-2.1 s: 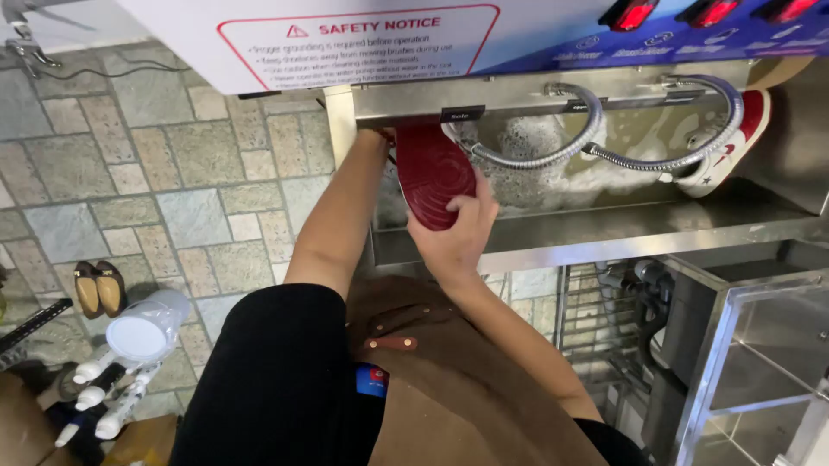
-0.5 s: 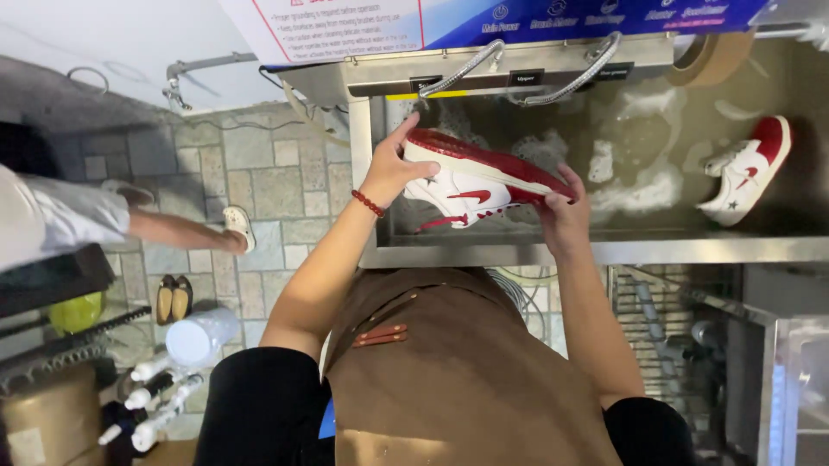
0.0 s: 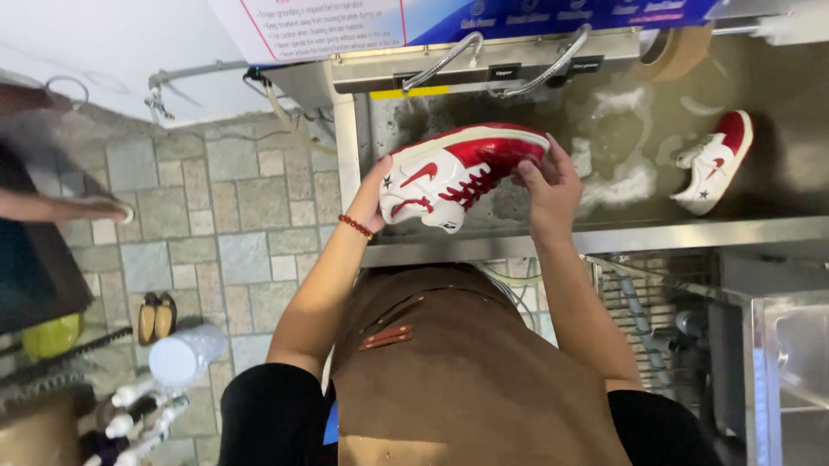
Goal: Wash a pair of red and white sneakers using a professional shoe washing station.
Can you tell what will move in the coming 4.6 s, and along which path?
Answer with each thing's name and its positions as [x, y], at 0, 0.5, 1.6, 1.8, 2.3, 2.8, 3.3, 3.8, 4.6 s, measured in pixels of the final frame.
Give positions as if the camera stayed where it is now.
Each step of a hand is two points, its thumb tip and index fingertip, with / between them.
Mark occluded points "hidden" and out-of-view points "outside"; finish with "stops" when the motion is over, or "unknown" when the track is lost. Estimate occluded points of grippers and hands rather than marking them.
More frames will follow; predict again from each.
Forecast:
red and white sneaker: [460, 175] [448, 167] [491, 150] [494, 150] [489, 146] [490, 138] [491, 121] [493, 135] [481, 129]
left hand: [389, 159]/[412, 159] [400, 186]/[436, 188] [462, 141]/[485, 138] [458, 126]/[483, 129] [485, 113]/[485, 107] [476, 116]/[477, 110] [470, 88]/[481, 88] [474, 118]/[477, 115] [474, 110]/[480, 114]
right hand: [524, 165]/[543, 137] [467, 182]/[492, 135] [547, 96]/[503, 91] [549, 92]/[528, 85] [551, 92]/[528, 79] [551, 82]/[524, 66] [564, 75]/[528, 62] [540, 73]/[518, 69] [532, 75]/[516, 75]

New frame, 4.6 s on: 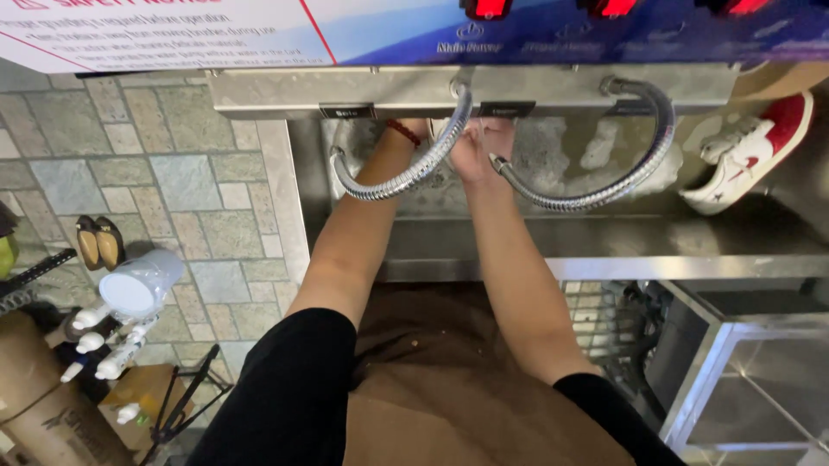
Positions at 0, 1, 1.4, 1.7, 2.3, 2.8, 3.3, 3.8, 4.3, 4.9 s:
red and white sneaker: [438, 129] [459, 118] [461, 128] [456, 135] [463, 153] [454, 125] [456, 138] [470, 130] [465, 133] [462, 123]
left hand: [438, 85]/[445, 88] [433, 69]/[441, 59] [412, 79]/[443, 76] [426, 83]/[447, 78] [412, 70]/[448, 67] [400, 54]/[430, 47] [427, 54]/[442, 50] [435, 83]/[454, 86] [436, 109]/[442, 104] [452, 116]/[441, 104]
right hand: [499, 98]/[480, 91] [474, 131]/[473, 97] [471, 160]/[471, 107] [480, 137]/[465, 106] [486, 196]/[484, 148] [531, 107]/[494, 80] [517, 117]/[483, 89] [546, 100]/[522, 85] [463, 143]/[465, 123] [464, 126]/[477, 90]

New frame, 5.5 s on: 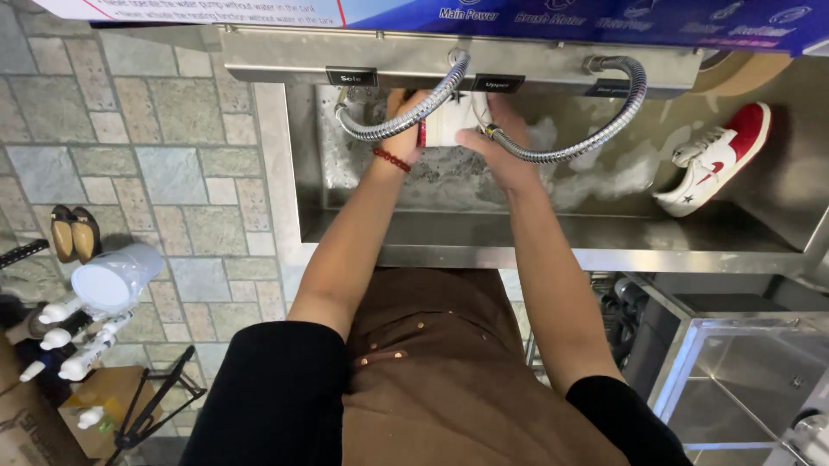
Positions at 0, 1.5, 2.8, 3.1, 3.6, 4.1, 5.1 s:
red and white sneaker: [453, 114] [477, 91] [458, 138] [450, 133] [459, 114] [464, 96] [458, 103]
left hand: [430, 93]/[425, 81] [477, 97]/[461, 80] [443, 169]/[408, 121] [403, 157]/[403, 119] [441, 140]/[435, 96] [446, 80]/[445, 66] [434, 126]/[433, 81]
right hand: [460, 134]/[474, 84] [501, 97]/[504, 68] [431, 189]/[431, 172] [423, 205]/[421, 187] [463, 152]/[464, 128] [471, 93]/[477, 72] [469, 150]/[473, 126]

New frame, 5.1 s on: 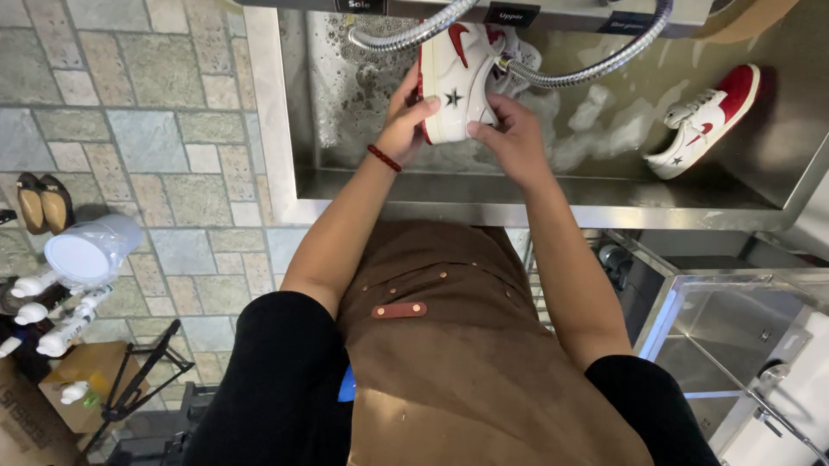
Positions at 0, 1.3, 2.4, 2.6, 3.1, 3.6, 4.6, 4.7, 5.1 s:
red and white sneaker: [460, 78] [443, 88] [452, 116] [454, 116] [465, 83] [463, 83] [472, 81] [467, 85] [450, 88]
left hand: [436, 102]/[433, 55] [417, 42]/[431, 44] [420, 93]/[449, 73] [421, 91]/[449, 76] [419, 32]/[441, 39] [423, 22]/[454, 24] [429, 25]/[447, 30] [431, 34]/[449, 40] [377, 61]/[390, 54]
right hand: [471, 127]/[475, 102] [428, 147]/[444, 139] [462, 177]/[469, 164] [497, 124]/[478, 110] [476, 94]/[475, 67] [474, 91]/[474, 65] [463, 102]/[469, 73] [455, 110]/[457, 85] [446, 136]/[452, 100]

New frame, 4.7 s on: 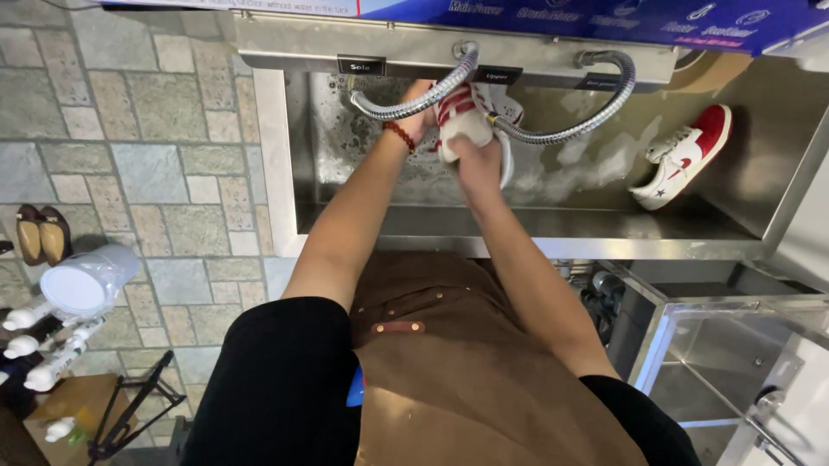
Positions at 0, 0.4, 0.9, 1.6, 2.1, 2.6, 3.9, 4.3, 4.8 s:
red and white sneaker: [466, 116] [452, 119] [452, 126] [462, 112] [470, 105] [475, 111] [482, 138] [500, 175] [461, 134]
left hand: [432, 70]/[449, 76] [385, 93]/[396, 87] [437, 140]/[438, 103] [469, 92]/[456, 72] [451, 82]/[457, 82] [465, 109]/[465, 91] [470, 199]/[447, 139] [455, 117]/[458, 99] [414, 69]/[434, 67]
right hand: [457, 139]/[459, 117] [448, 162]/[454, 130] [476, 131]/[469, 102] [543, 58]/[524, 51] [502, 76]/[505, 73] [497, 122]/[503, 98] [474, 182]/[493, 147] [519, 240]/[527, 187] [434, 207]/[490, 156]

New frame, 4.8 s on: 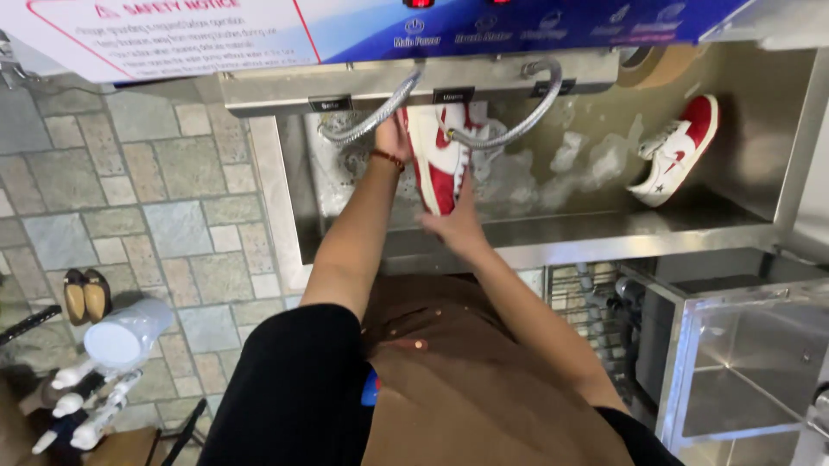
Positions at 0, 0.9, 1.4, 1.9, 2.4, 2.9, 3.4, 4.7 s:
red and white sneaker: [440, 149] [436, 160] [432, 140] [427, 146] [430, 141] [439, 144] [450, 167] [430, 158]
left hand: [392, 99]/[410, 94] [391, 114]/[408, 108] [436, 168]/[405, 122] [445, 156]/[408, 127] [452, 148]/[411, 122] [452, 136]/[414, 111] [427, 126]/[413, 115] [407, 121]/[422, 123]
right hand: [421, 218]/[466, 163] [420, 230]/[461, 171] [468, 169]/[474, 137] [460, 111]/[453, 100] [466, 112]/[462, 104] [489, 111]/[479, 96] [478, 132]/[477, 117] [469, 128]/[465, 108]

